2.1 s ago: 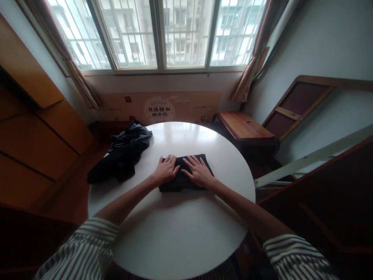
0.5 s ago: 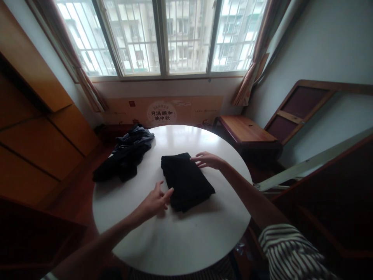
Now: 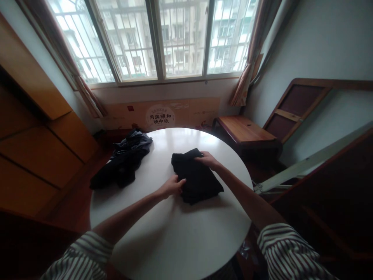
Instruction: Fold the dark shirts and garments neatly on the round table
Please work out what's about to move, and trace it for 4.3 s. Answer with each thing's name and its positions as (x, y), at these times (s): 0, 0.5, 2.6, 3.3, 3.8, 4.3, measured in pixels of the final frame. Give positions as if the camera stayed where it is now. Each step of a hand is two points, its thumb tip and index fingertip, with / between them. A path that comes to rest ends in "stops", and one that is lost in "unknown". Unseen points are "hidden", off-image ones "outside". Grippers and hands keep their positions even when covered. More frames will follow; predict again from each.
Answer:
folded black garment: (197, 177) (228, 158) (221, 153) stops
black polo shirt with striped sleeve: (117, 171) (117, 171) (179, 183) (169, 160) (172, 167) (181, 188)
left hand: (188, 179)/(185, 184) (226, 167)/(223, 159) (172, 139)/(169, 135) (145, 133)/(146, 129) (162, 169)/(162, 165) (146, 181)/(150, 175)
right hand: (194, 159)/(195, 157) (224, 143)/(228, 137) (186, 164)/(184, 162) (193, 158)/(193, 155) (192, 179)/(191, 178) (188, 162)/(189, 163)

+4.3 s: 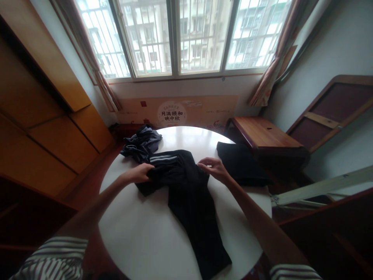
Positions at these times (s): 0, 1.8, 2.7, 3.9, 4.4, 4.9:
black polo shirt with striped sleeve: (188, 191) (193, 194) (184, 201) (197, 210) (181, 202) (183, 168)
left hand: (153, 179)/(157, 174) (178, 158)/(182, 159) (155, 182)/(157, 172) (168, 216)/(168, 210) (128, 184)/(128, 188) (155, 133)/(157, 130)

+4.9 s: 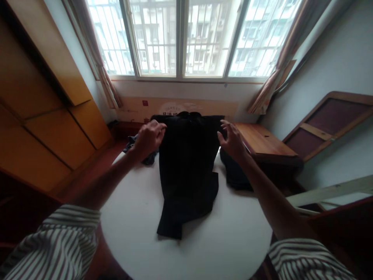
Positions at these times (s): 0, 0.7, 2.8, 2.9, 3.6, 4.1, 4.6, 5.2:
black polo shirt with striped sleeve: (188, 170) (187, 167) (186, 188) (187, 189) (184, 192) (185, 194) (185, 194) (183, 191)
left hand: (164, 134)/(165, 131) (170, 201)/(175, 198) unknown
right hand: (217, 135)/(217, 124) (209, 198)/(204, 198) (165, 225)/(155, 201) (164, 240)/(150, 213) (212, 141)/(216, 142) (216, 133)/(217, 132) (226, 138)/(228, 136) (243, 225)/(245, 235)

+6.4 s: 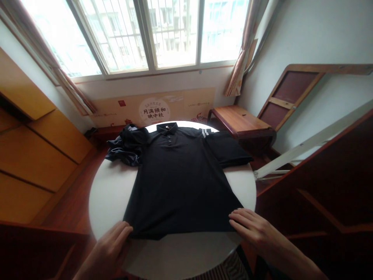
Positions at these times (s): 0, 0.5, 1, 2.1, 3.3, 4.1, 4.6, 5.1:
black polo shirt with striped sleeve: (178, 179) (177, 186) (176, 188) (177, 191) (181, 184) (181, 181) (179, 184) (180, 185)
left hand: (124, 238)/(136, 235) (120, 257)/(134, 250) (128, 226)/(133, 227) (116, 136)/(116, 138) (159, 136)/(154, 135) (160, 136)/(156, 132) stops
right hand: (244, 225)/(229, 226) (242, 235)/(241, 243) unknown

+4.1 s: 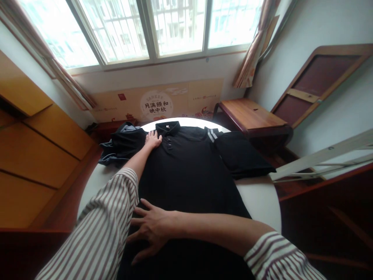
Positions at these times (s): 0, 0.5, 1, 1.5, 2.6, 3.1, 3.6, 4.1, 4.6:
black polo shirt with striped sleeve: (184, 191) (182, 191) (183, 191) (184, 190) (180, 200) (180, 200) (181, 198) (182, 196) (182, 195)
left hand: (161, 136)/(156, 131) (162, 136)/(157, 132) (162, 136)/(157, 132) (162, 136)/(157, 132) outside/(168, 265) outside unknown
right hand: (135, 262)/(124, 248) (180, 142)/(184, 136) (179, 135)/(180, 133) (179, 133)/(182, 128) outside/(208, 262) unknown

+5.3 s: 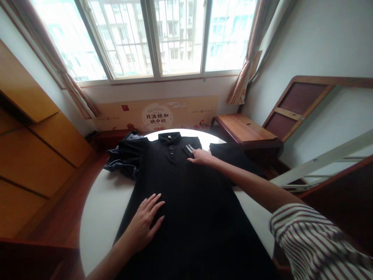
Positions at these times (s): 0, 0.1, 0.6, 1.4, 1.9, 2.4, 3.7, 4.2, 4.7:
black polo shirt with striped sleeve: (184, 202) (184, 202) (185, 202) (176, 208) (178, 208) (178, 205) (177, 205) (179, 209) (182, 209)
left hand: (161, 217)/(166, 202) (161, 217)/(166, 203) (159, 213)/(163, 202) (127, 151)/(123, 151) (156, 155)/(155, 158) (158, 149)/(163, 144) (164, 169)/(168, 166) (130, 188)/(133, 184) outside
right hand: (188, 157)/(192, 155) (186, 159)/(190, 154) (184, 176)/(187, 164) unknown

